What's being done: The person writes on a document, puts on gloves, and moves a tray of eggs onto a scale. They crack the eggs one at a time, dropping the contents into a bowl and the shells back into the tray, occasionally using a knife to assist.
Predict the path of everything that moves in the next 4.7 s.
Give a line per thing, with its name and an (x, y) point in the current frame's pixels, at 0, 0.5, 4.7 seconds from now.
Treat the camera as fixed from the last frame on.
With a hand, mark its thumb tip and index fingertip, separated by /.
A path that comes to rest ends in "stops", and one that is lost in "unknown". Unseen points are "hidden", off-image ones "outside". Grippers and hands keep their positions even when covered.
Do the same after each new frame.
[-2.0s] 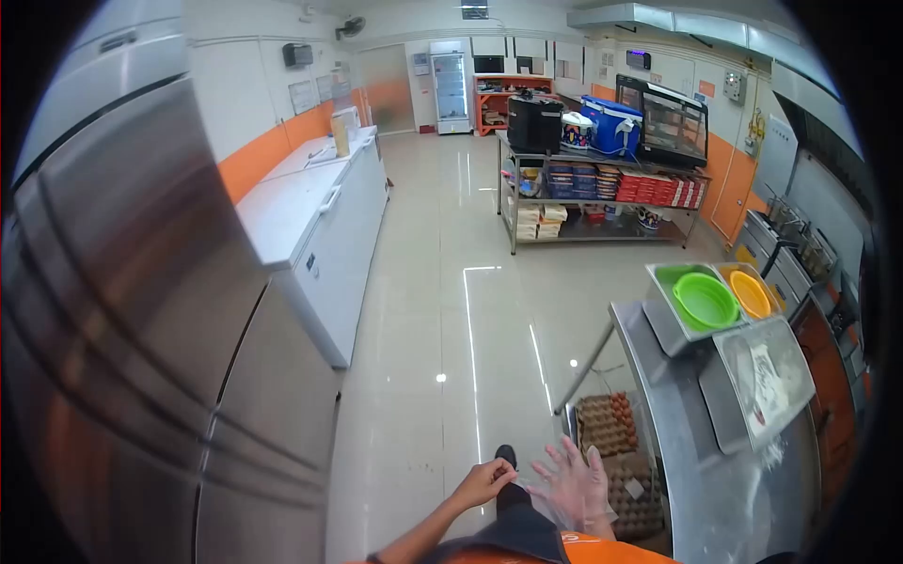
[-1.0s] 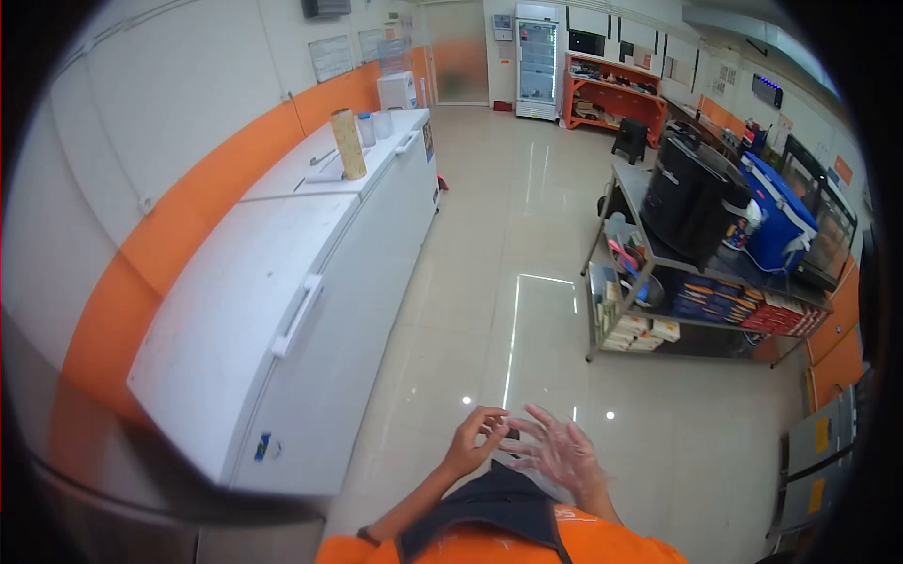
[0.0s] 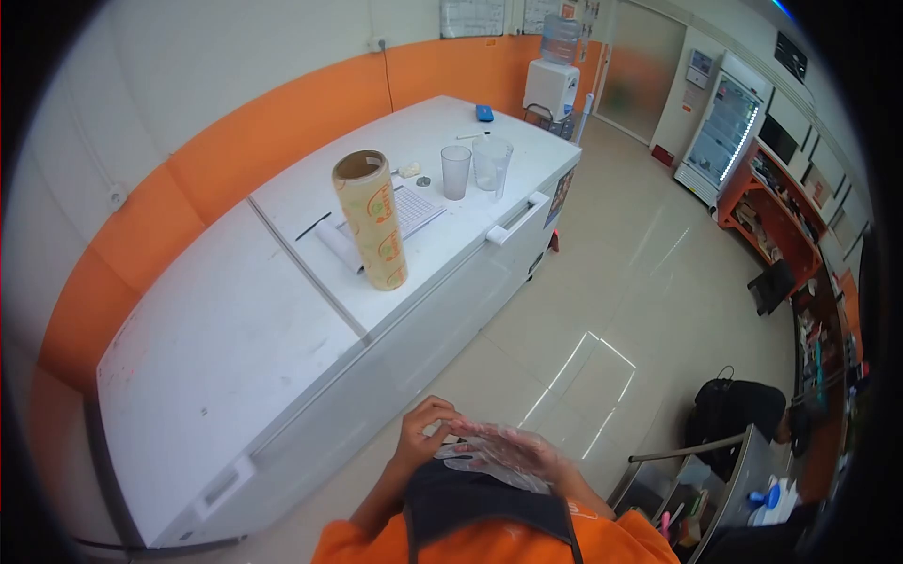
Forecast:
black pen: (313, 226) (313, 226) (426, 222)
left hand: (454, 422)/(458, 414) (319, 366)/(323, 367) unknown
right hand: (508, 423)/(465, 419) (465, 260)/(449, 272) (396, 223)/(397, 225)

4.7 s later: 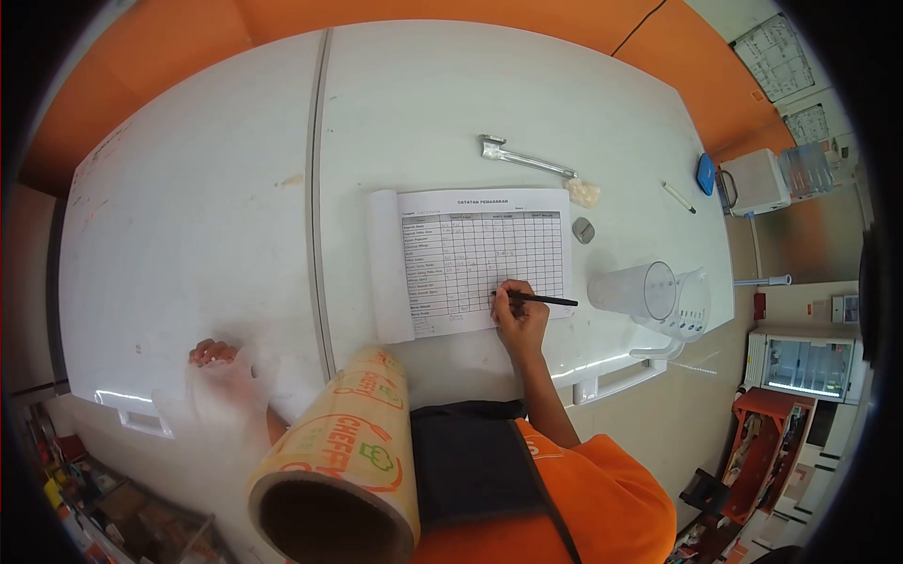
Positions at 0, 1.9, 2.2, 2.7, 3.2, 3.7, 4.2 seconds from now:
black pen: (538, 298) (547, 297) (549, 265) hidden hidden hidden hidden
right hand: (498, 291)/(497, 291) (511, 286)/(508, 289) (532, 265)/(530, 282) (517, 322)/(524, 322) (551, 456)/(555, 453) outside outside

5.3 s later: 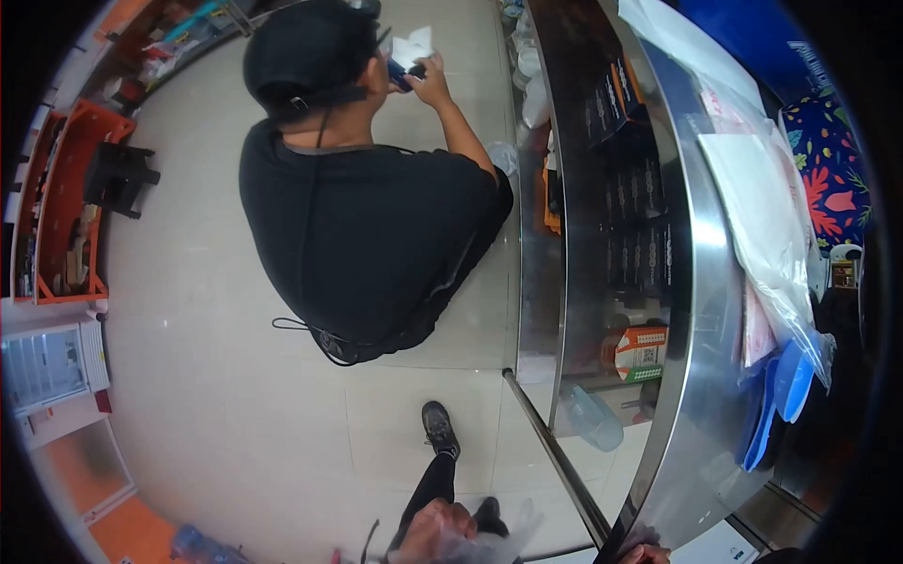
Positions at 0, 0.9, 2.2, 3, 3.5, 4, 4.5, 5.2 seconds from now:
left hand: (427, 515)/(440, 522) (459, 497)/(467, 508) outside unknown
right hand: (640, 545)/(643, 550) (632, 552)/(642, 550) outside (760, 560)/(759, 559) unknown

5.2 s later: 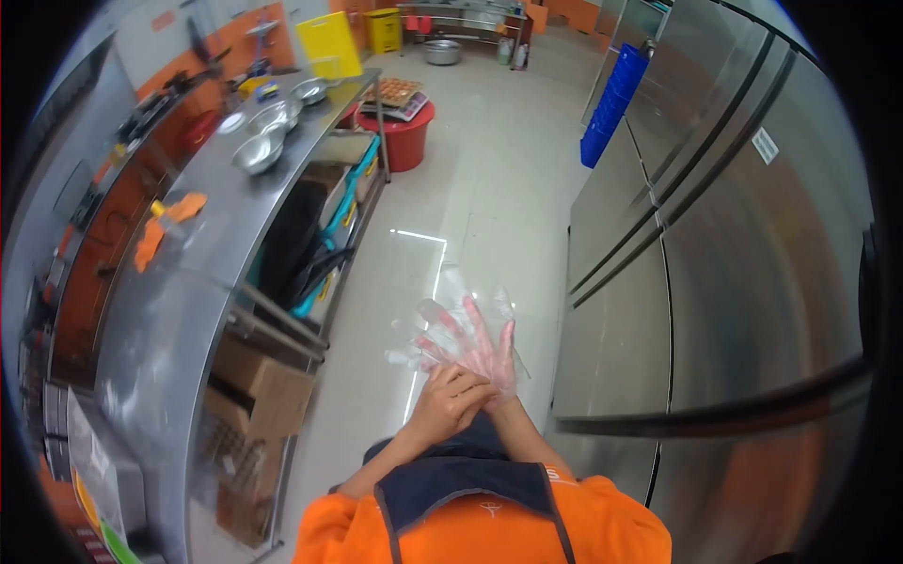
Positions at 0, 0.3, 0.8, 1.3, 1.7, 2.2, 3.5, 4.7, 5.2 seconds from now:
left hand: (483, 399)/(494, 391) (502, 222)/(507, 212) (445, 82)/(438, 76) (403, 44)/(403, 40) (332, 25)/(325, 27) (320, 25)/(319, 27) (320, 31)/(319, 36) (331, 40)/(325, 41) (330, 34)/(325, 31)
right hand: (515, 322)/(467, 301) (534, 162)/(507, 144) (446, 48)/(442, 51) (401, 33)/(401, 33) (369, 26)/(368, 28) (339, 17)/(335, 18) (322, 22)/(321, 24) (327, 2)/(328, 3) (324, 7)/(326, 7)

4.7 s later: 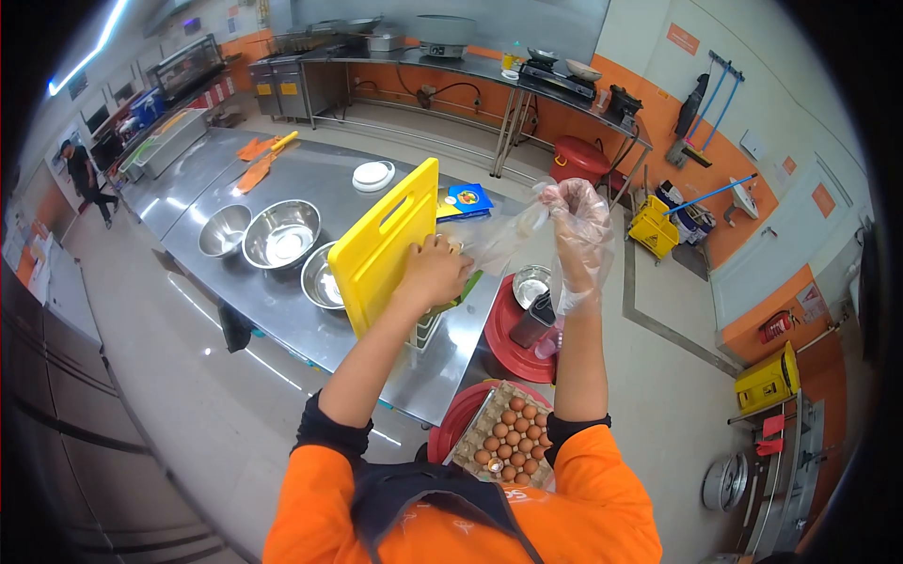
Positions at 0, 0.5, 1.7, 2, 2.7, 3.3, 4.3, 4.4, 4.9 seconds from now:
left hand: (453, 282)/(458, 268) (462, 269)/(467, 250) (472, 269)/(458, 264) (464, 266)/(462, 261) (470, 270)/(471, 258) (472, 297)/(464, 267) (133, 421)/(139, 417) (126, 426)/(135, 417) (121, 397)/(125, 376)
right hand: (548, 191)/(552, 198) (576, 202)/(579, 210) (487, 271)/(485, 263) (489, 274)/(487, 271) (488, 274)/(489, 274) (514, 293)/(514, 291) (140, 396)/(148, 400) (137, 393)/(145, 397) (146, 373)/(151, 374)

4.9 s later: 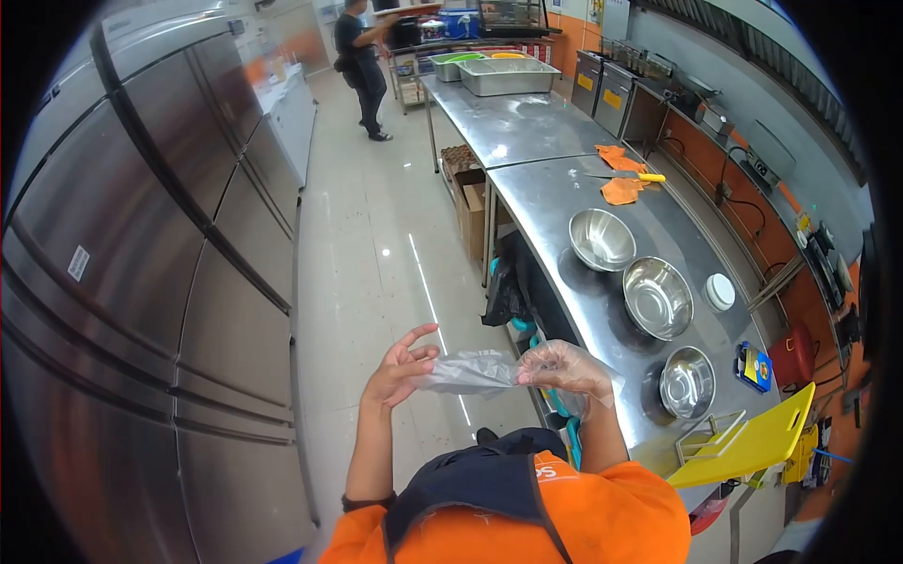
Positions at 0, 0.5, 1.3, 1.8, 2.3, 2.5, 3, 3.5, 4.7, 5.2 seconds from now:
stainless steel mixing bowl: (602, 240) (602, 240) (602, 240) (602, 240) (602, 240) (602, 240) (602, 240) (602, 240) (589, 227) (475, 139)
left hand: (430, 364)/(438, 331) (441, 369)/(448, 364) (400, 390)/(395, 394) (402, 379)/(405, 368) (346, 364)/(395, 314) (354, 356)/(402, 305) (399, 309)/(449, 274) (560, 289)/(617, 326) (562, 224)/(558, 223) (441, 156)/(438, 131)
right hand: (522, 383)/(522, 384) (519, 360)/(518, 363) (430, 383)/(440, 383) (425, 386)/(412, 379) (432, 395)/(429, 389) (437, 397)/(437, 392) (443, 440)/(439, 428) (568, 345)/(551, 348) (623, 318)/(616, 326) (585, 273)/(585, 278)

